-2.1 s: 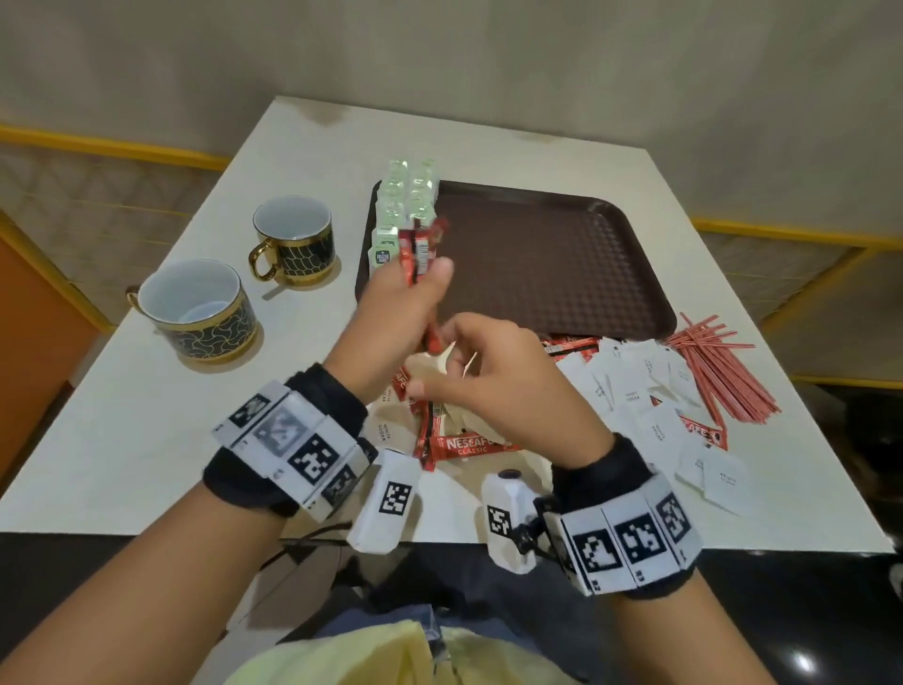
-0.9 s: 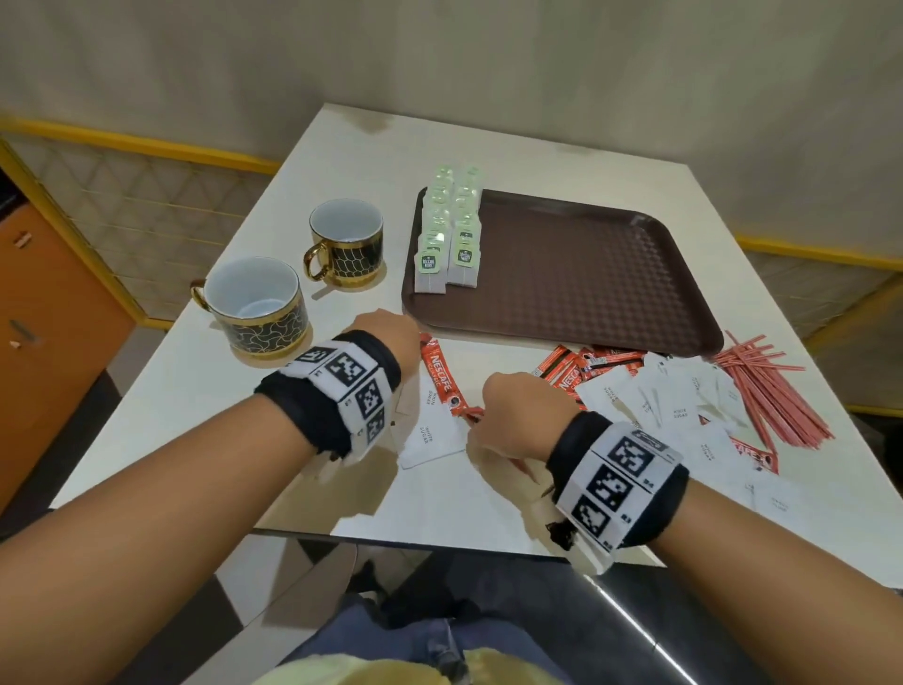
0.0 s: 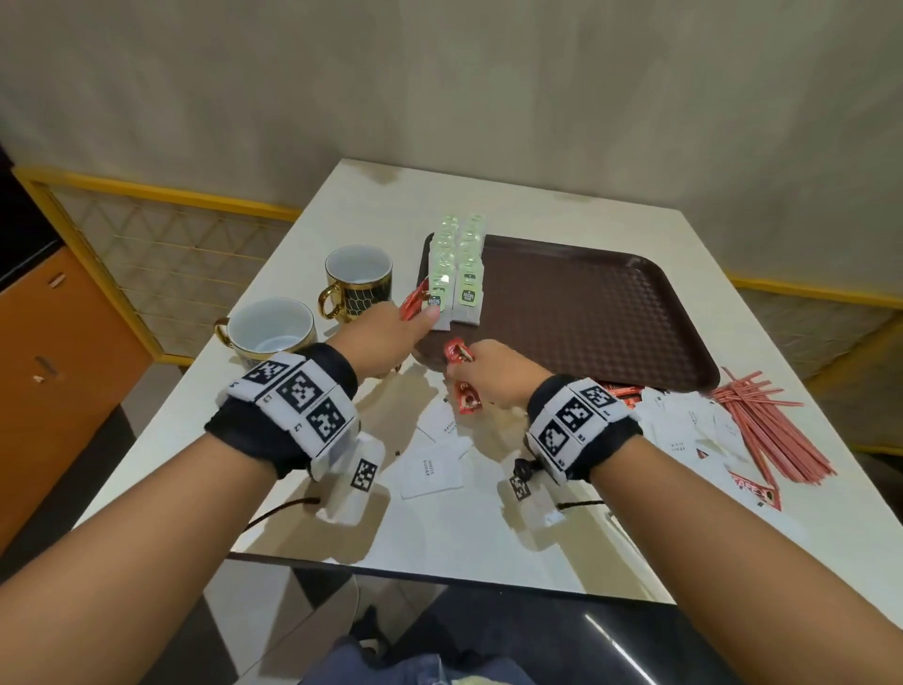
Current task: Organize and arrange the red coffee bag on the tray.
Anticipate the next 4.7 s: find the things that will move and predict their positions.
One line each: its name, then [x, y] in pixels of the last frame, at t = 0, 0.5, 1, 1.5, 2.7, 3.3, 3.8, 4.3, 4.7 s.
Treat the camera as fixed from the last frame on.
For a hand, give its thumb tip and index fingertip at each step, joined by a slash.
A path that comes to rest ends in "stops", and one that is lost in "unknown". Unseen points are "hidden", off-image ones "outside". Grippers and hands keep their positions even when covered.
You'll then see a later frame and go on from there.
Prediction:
bunch of red coffee sachets: [415, 301] [458, 310] [473, 308] [482, 305] [484, 290] [488, 312] [464, 308] [479, 352] [481, 362]
small bundle of red coffee sachets: hidden hidden [566, 406] [561, 410] [531, 315] [514, 323] hidden hidden hidden
left hand: [436, 307]/[413, 343] [499, 291]/[511, 304] [492, 276]/[495, 293] [518, 276]/[508, 299] [536, 263]/[524, 280] [536, 300]/[538, 305] [492, 289]/[500, 297] [508, 348]/[521, 332] [508, 365]/[520, 351]
right hand: [448, 366]/[453, 381] [462, 308]/[459, 272] [560, 357]/[537, 325] [572, 415]/[555, 396] [506, 312]/[492, 298] [488, 323]/[525, 300] [478, 345]/[506, 251] [466, 416]/[457, 278] [457, 416]/[459, 303]

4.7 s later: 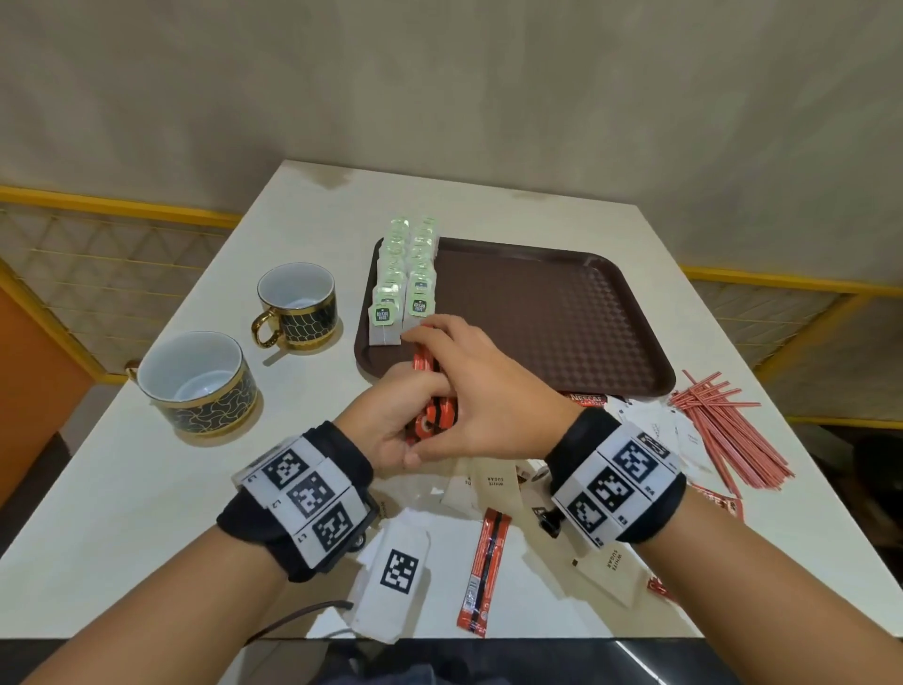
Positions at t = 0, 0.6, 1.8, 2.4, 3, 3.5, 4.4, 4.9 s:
bunch of red coffee sachets: [430, 395] [395, 363] [477, 303] [430, 301] [417, 286] [435, 337] stops
left hand: [460, 396]/[473, 380] [424, 369]/[436, 360] [507, 299]/[501, 287] [449, 290]/[443, 273] [434, 274]/[427, 261] [435, 344]/[442, 340] [441, 334]/[446, 329] [440, 333]/[444, 324]
right hand: [405, 462]/[403, 332] [451, 367]/[457, 309] [525, 280]/[535, 292] [467, 292]/[464, 284] [445, 295]/[449, 288] [477, 259]/[470, 253] [472, 262]/[464, 260] [476, 269]/[472, 261]

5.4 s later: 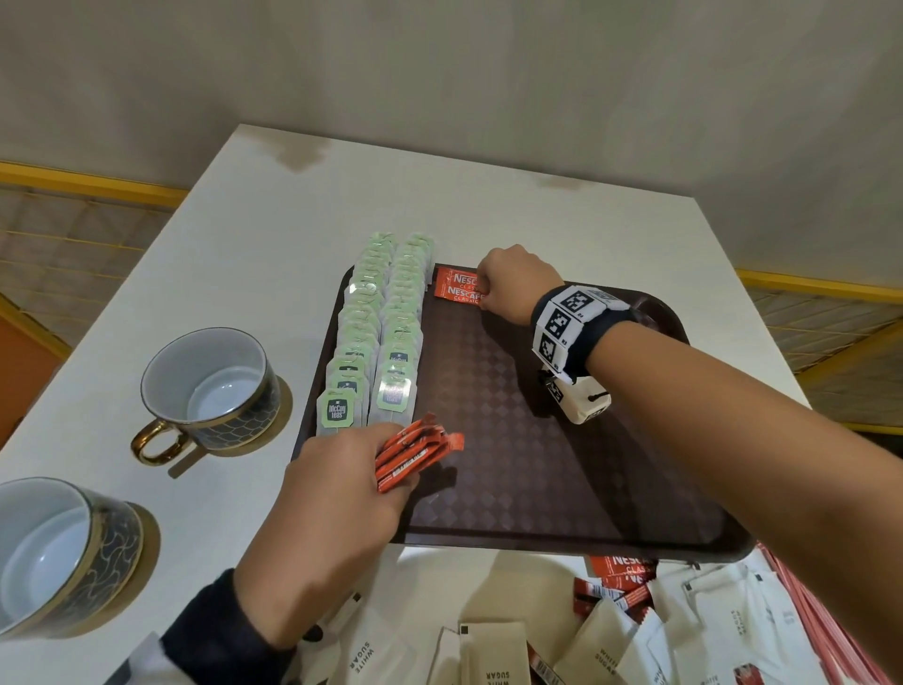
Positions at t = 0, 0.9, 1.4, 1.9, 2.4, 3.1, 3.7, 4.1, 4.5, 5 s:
bunch of red coffee sachets: [413, 452] [415, 456] [410, 454] [375, 330] [382, 240] [353, 260] [363, 304] [359, 309] [357, 307] [384, 328]
red coffee sachet: [467, 294] [469, 298] [464, 298] [475, 332] [467, 291] [476, 293] [465, 295] [461, 291] [458, 289] [470, 302]
left hand: [422, 462]/[429, 435] [423, 463]/[428, 447] [415, 461]/[425, 439] [417, 353]/[410, 363] [423, 263]/[410, 273] [395, 276]/[393, 274] [401, 317]/[399, 319] [398, 321]/[391, 321] [409, 323]/[399, 327] [415, 327]/[431, 300]
right hand: [481, 294]/[490, 288] [487, 309]/[483, 299] [478, 303]/[476, 293] [483, 343]/[486, 335] [462, 301]/[458, 280] [498, 294]/[495, 294] [472, 307]/[471, 294] [474, 300]/[471, 286] [474, 300]/[466, 286] [441, 249]/[441, 258]

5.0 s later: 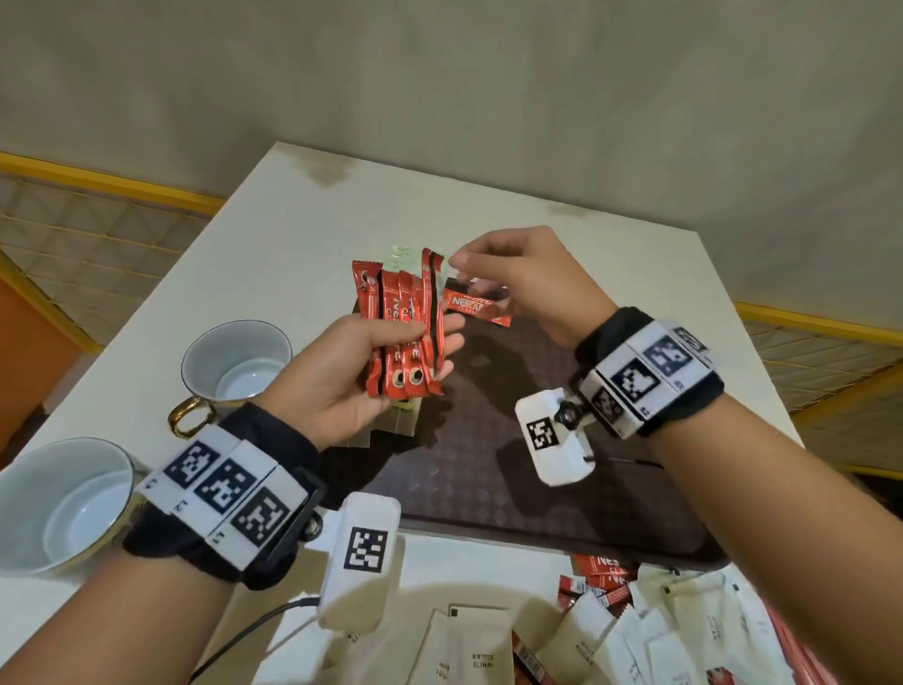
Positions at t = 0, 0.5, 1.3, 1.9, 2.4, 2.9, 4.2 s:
bunch of red coffee sachets: [399, 328] [432, 367] [443, 420] [420, 411] [423, 429] [396, 413] [386, 434]
pair of red coffee sachets: hidden hidden hidden [556, 378] [511, 406] [521, 411] [499, 417]
left hand: [427, 329]/[443, 306] [461, 362]/[473, 327] [480, 405]/[481, 373] [461, 397]/[454, 371] [463, 405]/[475, 379] [444, 388]/[451, 378] [439, 399]/[431, 376]
right hand: [455, 262]/[454, 269] [526, 284]/[532, 279] [505, 429]/[502, 408] [585, 396]/[582, 379] [541, 435]/[534, 421] [563, 422]/[559, 415] [551, 425]/[583, 378]

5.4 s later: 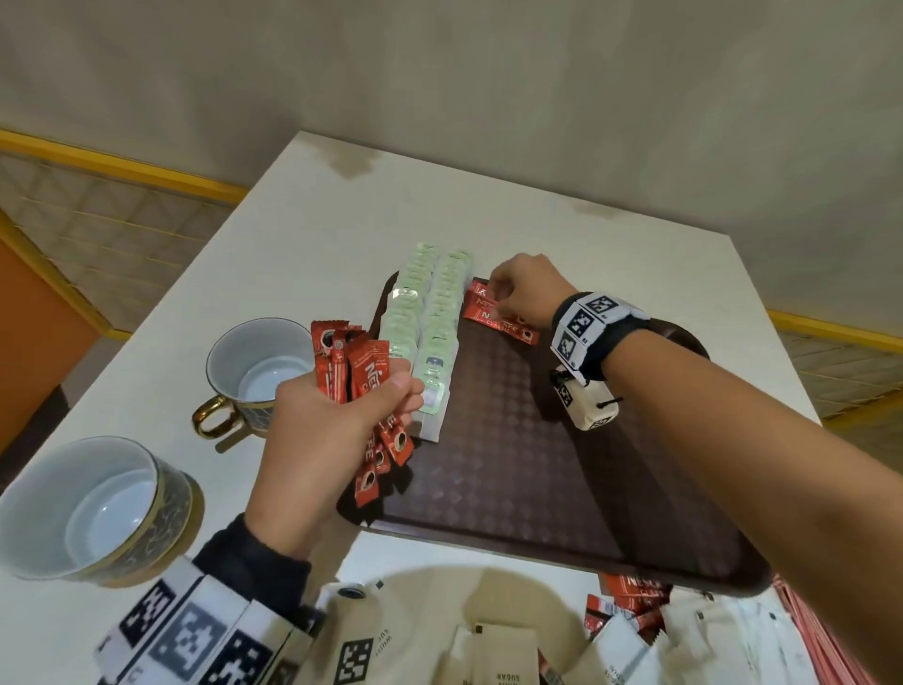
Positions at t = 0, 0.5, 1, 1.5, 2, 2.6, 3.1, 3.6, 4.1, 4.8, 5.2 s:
bunch of red coffee sachets: [361, 403] [354, 413] [356, 414] [355, 418] [408, 386] [431, 412] [423, 416] [426, 419] [402, 387] [432, 424] [417, 426]
red coffee sachet: hidden hidden hidden hidden [426, 387] [576, 444] [493, 548] [576, 531] [632, 543] [575, 557] [546, 514]
red coffee sachet: hidden hidden hidden hidden hidden [469, 465] [510, 466] [556, 468] [494, 473] [535, 519] [535, 504]
left hand: [406, 375]/[405, 369] [400, 381]/[399, 374] [399, 384]/[396, 373] [401, 390]/[397, 379] [427, 380]/[443, 354] [472, 397]/[484, 369] [490, 410]/[488, 378] [468, 387]/[476, 373] [462, 369]/[458, 378] [503, 414]/[495, 404] [488, 400]/[483, 394]
right hand: [498, 314]/[493, 301] [505, 300]/[497, 287] [503, 309]/[502, 299] [502, 325]/[499, 319] [491, 325]/[491, 342] [570, 372]/[562, 362] [482, 464]/[495, 484] [560, 442]/[554, 430] [599, 452]/[627, 415] [547, 474]/[548, 438] [531, 466]/[525, 409]

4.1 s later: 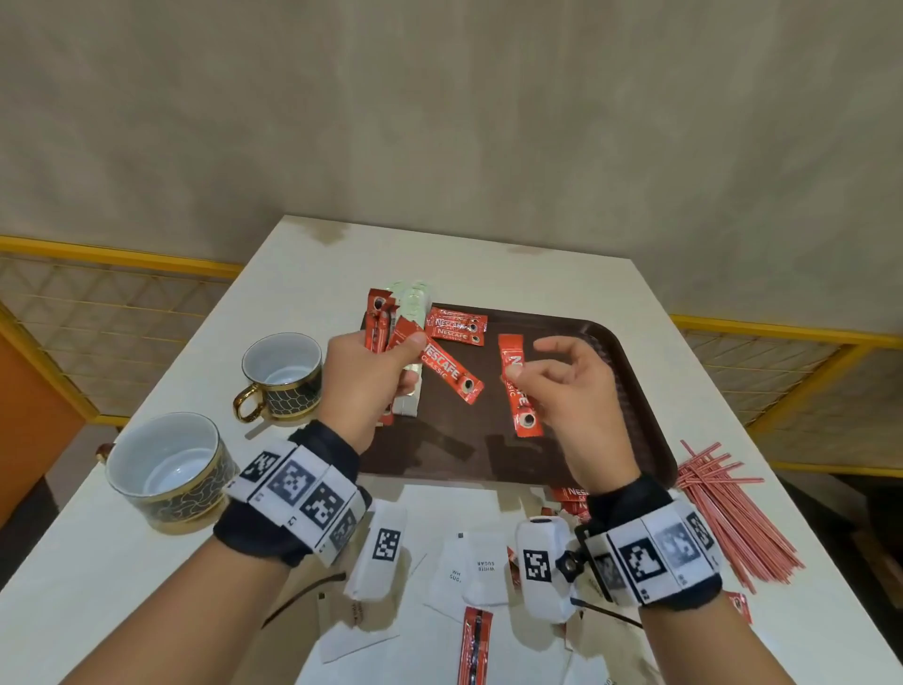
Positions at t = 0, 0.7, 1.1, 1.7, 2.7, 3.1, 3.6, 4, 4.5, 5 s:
bunch of red coffee sachets: [384, 346] [405, 364] [396, 364] [325, 382] [327, 387] [325, 387] [328, 390] [331, 389] [374, 362] [431, 371]
red coffee sachet: [519, 386] [484, 386] [468, 370] [451, 334] [445, 335] [443, 336] [446, 342] [446, 342] [446, 342] hidden
red coffee sachet: [440, 363] [459, 365] [459, 362] [450, 327] [444, 328] [442, 329] [444, 334] [444, 334] [444, 334] hidden
left hand: [421, 330]/[419, 337] [448, 348]/[444, 348] [438, 340]/[435, 341] [362, 363]/[366, 364] [355, 366]/[358, 362] [356, 366]/[358, 362] [360, 367]/[360, 363] [360, 366]/[362, 363] [388, 358]/[403, 347] [463, 383]/[474, 362]
right hand: [511, 366]/[527, 344] [477, 375]/[475, 355] [469, 377]/[462, 347] [458, 348]/[463, 333] [453, 350]/[454, 335] [457, 344]/[449, 336] [440, 328]/[445, 309] [437, 341]/[446, 314] [441, 281]/[431, 306] [446, 348]/[458, 347]

